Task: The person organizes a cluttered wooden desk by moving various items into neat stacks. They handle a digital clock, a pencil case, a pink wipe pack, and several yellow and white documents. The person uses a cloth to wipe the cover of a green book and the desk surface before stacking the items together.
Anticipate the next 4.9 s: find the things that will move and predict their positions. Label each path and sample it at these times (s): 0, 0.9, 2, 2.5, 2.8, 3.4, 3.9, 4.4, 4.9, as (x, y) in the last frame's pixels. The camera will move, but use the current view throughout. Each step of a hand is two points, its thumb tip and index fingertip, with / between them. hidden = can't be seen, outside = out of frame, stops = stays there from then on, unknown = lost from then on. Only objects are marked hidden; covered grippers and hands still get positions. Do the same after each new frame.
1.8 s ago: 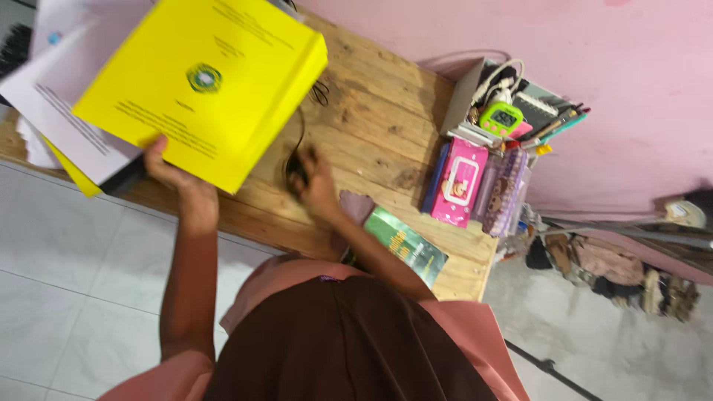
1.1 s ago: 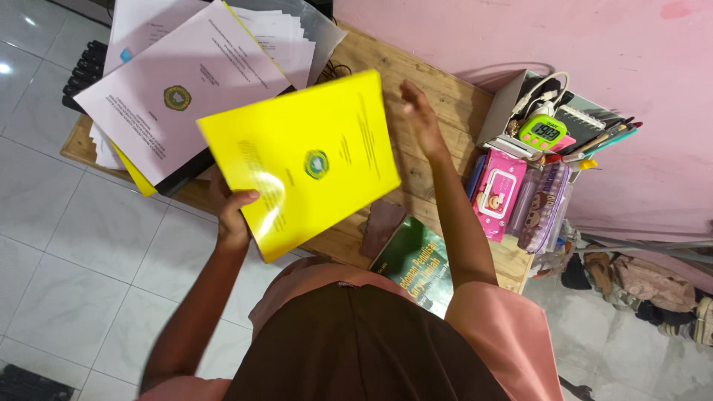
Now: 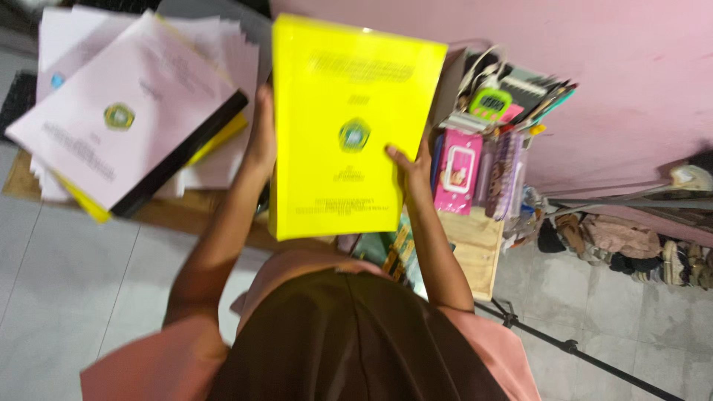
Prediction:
thick yellow thesis book: (352, 131) (360, 160) hidden (144, 87) (144, 87) (144, 87) (144, 87) (140, 91) (196, 91)
yellow thesis book: hidden hidden (325, 145) (348, 143) (376, 126) (401, 117) (403, 114) (393, 109) (393, 109)
left hand: (266, 94)/(296, 95) (323, 142)/(306, 117) unknown
right hand: (390, 153)/(406, 130) (386, 181)/(397, 170) (231, 124)/(232, 78) (345, 229)/(363, 194) (389, 207)/(397, 188) (404, 204)/(414, 189) (385, 202)/(398, 181) (265, 185)/(263, 156) (291, 144)/(285, 142)

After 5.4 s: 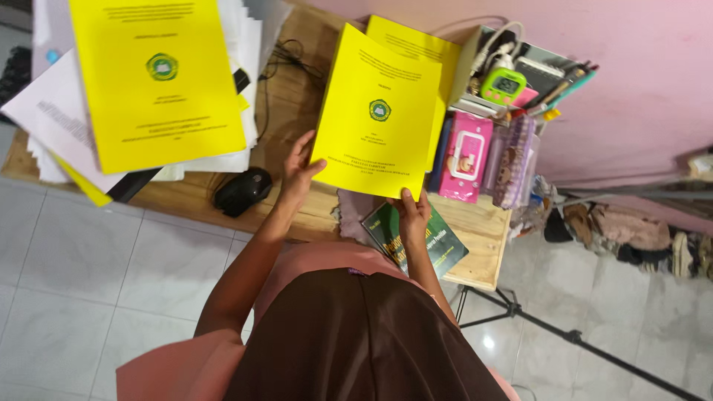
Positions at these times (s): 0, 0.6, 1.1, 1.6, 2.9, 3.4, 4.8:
thick yellow thesis book: (379, 111) (414, 95) stops
thin yellow proposal booklet: (160, 71) (160, 71) (160, 71) (160, 71) (160, 71) (160, 71) (205, 56)
left hand: (326, 160)/(314, 131) (354, 127)/(351, 111) (363, 132)/(352, 108) (361, 129)/(351, 105) (362, 124)/(349, 96) (435, 218)/(443, 195) (173, 82)/(146, 58)
right hand: (406, 189)/(406, 177) (430, 179)/(438, 168) (422, 183)/(437, 165) (412, 186)/(450, 168) (421, 211)/(445, 195) (440, 224)/(456, 210) (337, 182)/(334, 164)

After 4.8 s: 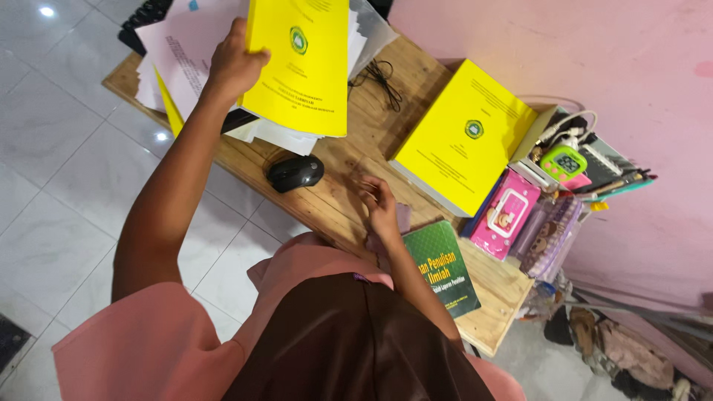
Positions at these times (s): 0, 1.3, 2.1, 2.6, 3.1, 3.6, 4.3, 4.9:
thin yellow proposal booklet: (299, 47) (442, 145) (465, 140) (461, 142) (442, 147) (449, 142) (454, 141) (447, 140)
left hand: (266, 57)/(253, 31) (372, 156)/(365, 136) (396, 184)/(403, 135) (393, 182)/(394, 134) (396, 126)/(396, 114) (408, 128)/(408, 111) (411, 129)/(412, 114) (401, 127)/(407, 115)
right hand: (365, 195)/(368, 178) (458, 209)/(465, 202) (439, 216)/(449, 207) (438, 222)/(459, 204) (570, 233)/(565, 228) (556, 228)/(544, 216) (552, 235)/(545, 216) (553, 233)/(542, 213)

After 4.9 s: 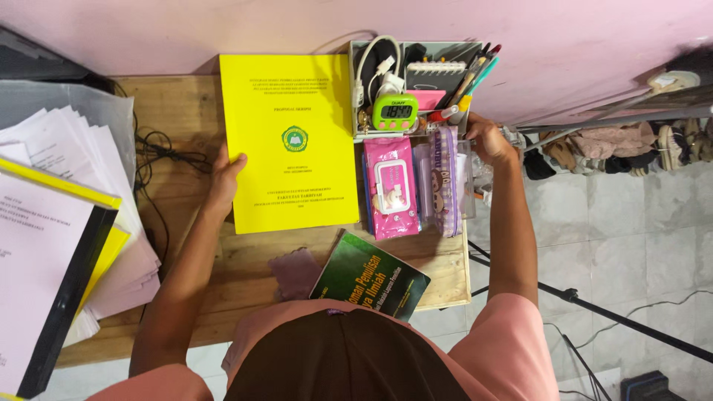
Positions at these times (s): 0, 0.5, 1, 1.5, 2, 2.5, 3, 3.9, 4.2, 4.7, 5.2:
glossy yellow thesis booklet: hidden hidden hidden hidden hidden hidden hidden (51, 322) (13, 344) outside (204, 297)
thin yellow proposal booklet: (109, 251) (109, 251) (109, 251) (109, 251) (109, 251) (109, 251) (93, 281) (59, 274) (31, 253) (151, 231) (167, 225)
white document with black spine: (28, 284) (28, 284) (28, 284) (28, 284) (28, 284) (12, 250) outside (19, 235) (10, 221) (63, 212) (75, 193)
left hand: (245, 155)/(242, 133) (248, 152)/(247, 133) (256, 203)/(221, 154) (263, 209)/(230, 178) (113, 284)/(114, 272) (101, 286)/(97, 289) (94, 280)/(79, 293) (96, 224)/(98, 224) (73, 255)/(64, 258) outside (132, 306)/(112, 281)
right hand: (471, 134)/(450, 116) (470, 136)/(453, 112) (450, 201)/(450, 190) (306, 227)/(303, 217) (225, 255)/(218, 253) (239, 256)/(227, 253) (141, 240)/(72, 236) (104, 247)/(53, 235) (87, 232)/(32, 218) (152, 261)/(103, 245) (323, 211)/(310, 191)

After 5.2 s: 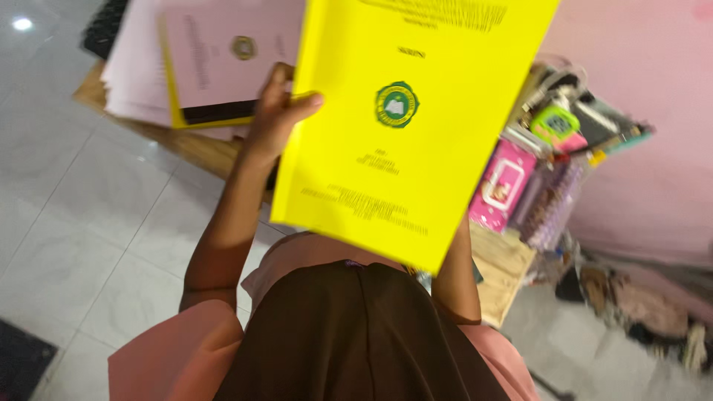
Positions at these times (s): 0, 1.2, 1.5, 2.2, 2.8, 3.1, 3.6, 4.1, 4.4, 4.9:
glossy yellow thesis booklet: (399, 109) (474, 81) (472, 86) (483, 73) (468, 76) (460, 82) stops
thin yellow proposal booklet: (206, 123) (206, 123) (206, 123) (206, 123) (206, 123) (206, 123) (262, 113) (246, 85) (220, 80) (312, 41)
white document with black spine: (239, 50) (239, 50) (239, 50) (239, 50) (239, 50) (239, 50) (258, 50) (268, 47) (274, 41) (280, 41)
left hand: (315, 103)/(309, 82) (418, 78)/(411, 66) (418, 80)/(412, 67) (390, 118)/(392, 102) (388, 117)/(394, 102) (341, 129)/(341, 118) (294, 130)/(292, 128) (270, 87)/(269, 95) (202, 70)/(201, 59) (224, 73)/(228, 44)
right hand: (443, 148)/(432, 136) (437, 176)/(454, 155) (437, 178)/(456, 156) (431, 171)/(454, 149) (432, 166)/(454, 147) (396, 167)/(407, 142) (337, 104)/(334, 104) (341, 96)/(334, 106) (329, 114)/(315, 129) (427, 118)/(414, 96)

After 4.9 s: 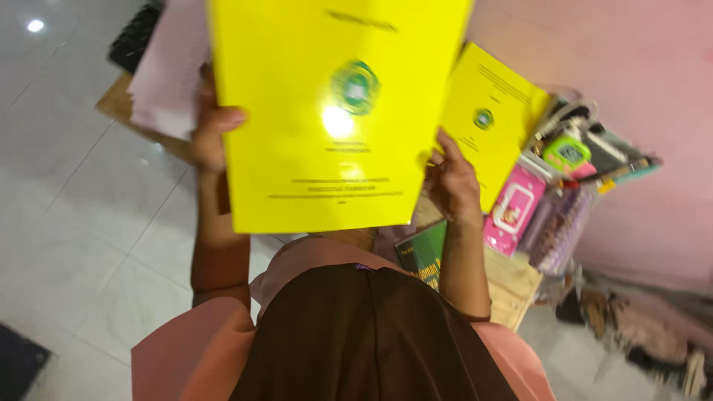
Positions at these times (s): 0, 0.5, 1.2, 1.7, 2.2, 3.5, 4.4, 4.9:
thin yellow proposal booklet: (340, 91) (480, 128) (485, 126) (486, 128) (488, 127) (496, 123) stops
white document with black spine: (297, 64) (303, 63) (303, 63) (303, 63) (303, 63) (309, 57) (312, 53) (333, 82)
left hand: (248, 111)/(255, 83) (433, 113)/(434, 92) (441, 96)/(442, 86) (440, 100)/(430, 89) (412, 140)/(417, 124) (315, 137)/(280, 113) (324, 103)/(282, 86) (304, 98)/(298, 60)
right hand: (440, 153)/(429, 130) (511, 183)/(528, 160) (461, 200)/(493, 181) (461, 203)/(505, 185) (460, 206)/(508, 194) (434, 262)/(443, 264) (410, 316)/(408, 297) (420, 190)/(382, 185)

